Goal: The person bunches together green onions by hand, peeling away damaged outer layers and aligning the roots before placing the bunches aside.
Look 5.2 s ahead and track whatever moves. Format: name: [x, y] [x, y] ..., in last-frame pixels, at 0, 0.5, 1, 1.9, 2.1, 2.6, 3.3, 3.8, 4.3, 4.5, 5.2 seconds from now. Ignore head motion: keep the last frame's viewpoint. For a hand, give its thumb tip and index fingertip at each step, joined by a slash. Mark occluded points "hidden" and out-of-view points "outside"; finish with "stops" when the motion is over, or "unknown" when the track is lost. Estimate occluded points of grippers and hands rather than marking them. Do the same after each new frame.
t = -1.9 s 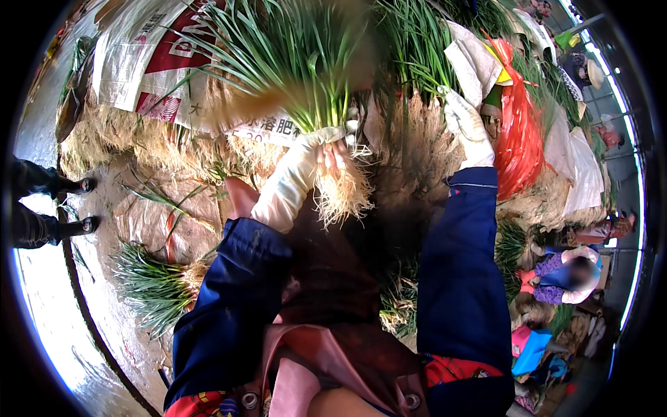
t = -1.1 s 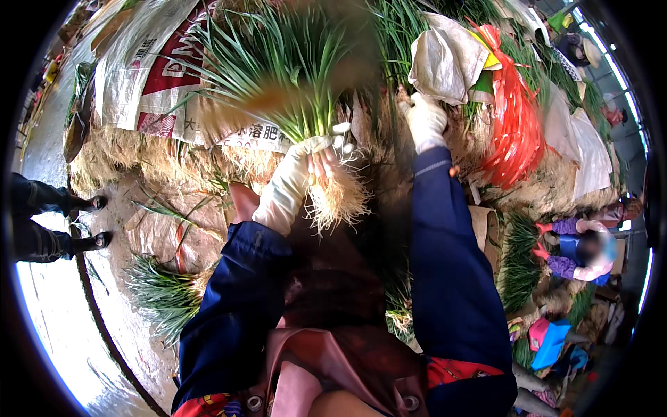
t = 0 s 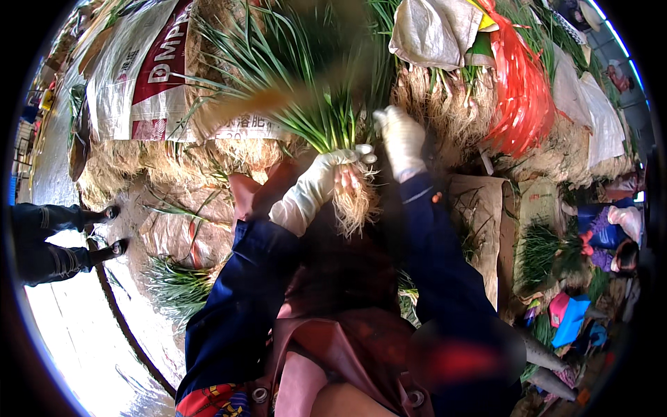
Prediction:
bunch of green onions: [325, 109] [333, 117] [329, 114] [332, 116] [337, 114] [333, 113] [325, 115] [347, 112] [336, 117] [336, 121] [373, 126]
single green onion: hidden hidden hidden hidden hidden hidden [404, 121] [387, 125] [388, 112] [390, 112] hidden
left hand: [355, 156]/[368, 154] [362, 157]/[378, 157] [358, 159]/[371, 159] [349, 159]/[368, 156] [350, 160]/[372, 157] [349, 154]/[363, 153] [345, 161]/[357, 156] [360, 166]/[369, 162] [352, 165]/[378, 160] [355, 165]/[380, 160] [409, 170]/[419, 163]
right hand: [389, 111]/[393, 117] [379, 123]/[378, 128] [429, 159]/[442, 148] [400, 134]/[392, 131] [386, 125]/[371, 116] [376, 123]/[377, 121] [386, 143]/[381, 143] [395, 136]/[386, 141] [390, 131]/[373, 132] [390, 129]/[376, 133] [444, 184]/[423, 160]

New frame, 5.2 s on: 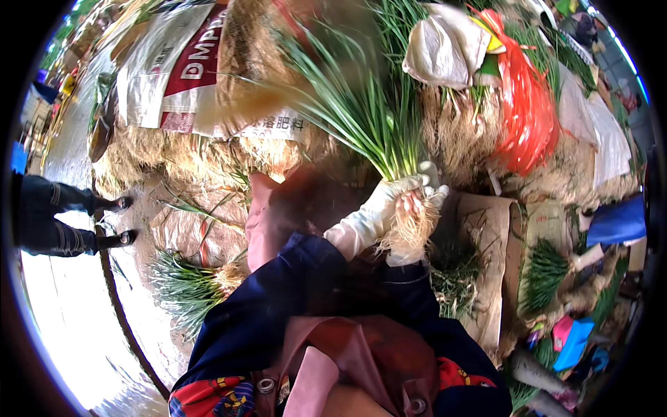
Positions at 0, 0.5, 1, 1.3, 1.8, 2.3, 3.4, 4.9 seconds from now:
bunch of green onions: [384, 136] [372, 126] [376, 134] [374, 139] [321, 177] [297, 223] [288, 253] [258, 256]
left hand: [416, 176]/[426, 171] [408, 197]/[432, 173] [368, 239]/[379, 222] [300, 195]/[300, 183] [246, 177]/[262, 151] [223, 215]/[247, 194] [221, 243]/[231, 226] [206, 253]/[210, 233]
right hand: [449, 191]/[429, 168] [428, 204]/[424, 195] [429, 142]/[417, 137] [482, 181]/[483, 177] [526, 187]/[527, 167] [382, 203]/[366, 189] [405, 223]/[404, 212] [356, 244]/[361, 240]

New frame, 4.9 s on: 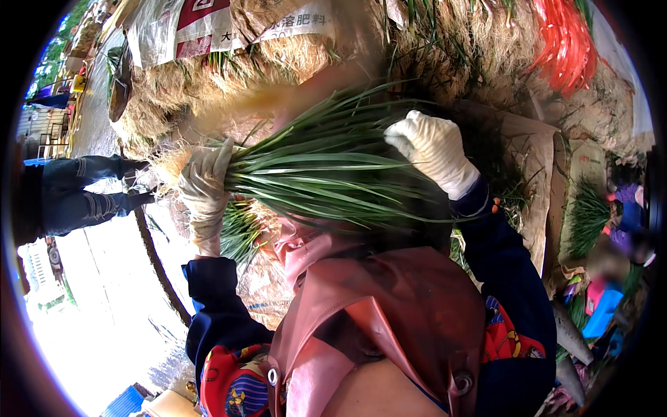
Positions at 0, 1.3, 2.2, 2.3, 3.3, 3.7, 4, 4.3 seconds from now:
bunch of green onions: [292, 172] [301, 175] [170, 203] [170, 205] [233, 222] stops
left hand: [229, 163]/[232, 137] [232, 175]/[230, 155] [190, 211]/[191, 211] [189, 210]/[191, 210] [256, 227]/[270, 225] [248, 223]/[245, 228] [268, 151]/[269, 162] [268, 155]/[269, 161]
right hand: [396, 138]/[402, 131] [494, 116]/[498, 121] [466, 105]/[458, 109] [464, 105]/[456, 110] [288, 32]/[290, 26] [211, 15]/[209, 8] [412, 66]/[413, 56] [482, 135]/[486, 128]

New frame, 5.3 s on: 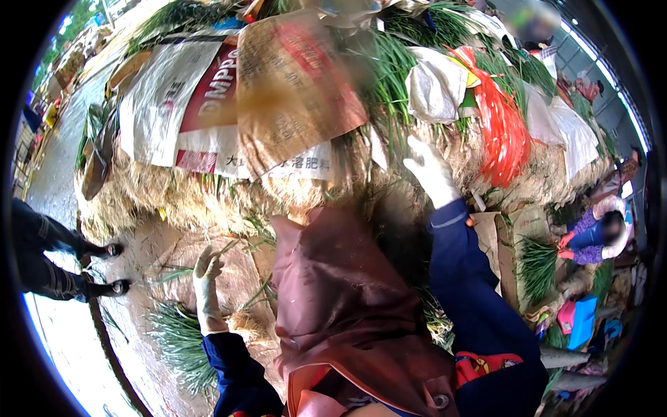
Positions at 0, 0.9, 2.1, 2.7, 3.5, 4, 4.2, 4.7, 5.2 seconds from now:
crumpled white sack: [435, 85] [416, 56] [467, 124] stops
loose handful of green onions: [391, 83] [360, 87] [365, 105] [365, 105] hidden hidden hidden hidden hidden
single green onion: hidden hidden hidden hidden [353, 144] [363, 164] [360, 167] [316, 139] [341, 152]
left hand: [213, 260]/[207, 249] [381, 110]/[364, 110] [369, 137]/[357, 123] [339, 162]/[336, 158] [362, 190]/[349, 190] [367, 198]/[376, 199] [362, 203]/[375, 202] [335, 154]/[336, 157] [351, 170]/[355, 174]
right hand: [407, 163]/[418, 137] [485, 52]/[486, 41] [431, 129]/[437, 126] [482, 242]/[482, 239] [359, 172]/[361, 168] [375, 164]/[366, 171] [362, 179]/[355, 187] [405, 233]/[413, 221] [378, 186]/[374, 184]

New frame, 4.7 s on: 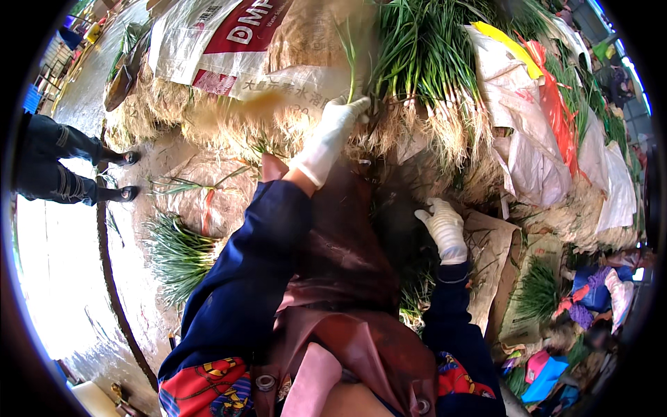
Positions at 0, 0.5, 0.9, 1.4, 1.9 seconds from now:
single green onion: [351, 83] [374, 104] [367, 131] [372, 142] [364, 146]
single green onion: hidden [389, 100] [387, 126] [392, 148] [389, 144]
left hand: [367, 105]/[368, 108] [379, 126]/[383, 132] [373, 159]/[382, 168] [379, 175]/[387, 186] [371, 177]/[382, 183]
right hand: [418, 213]/[431, 203] [402, 152]/[399, 149] [388, 143]/[389, 146] [398, 160]/[389, 165] [401, 201]/[407, 209]

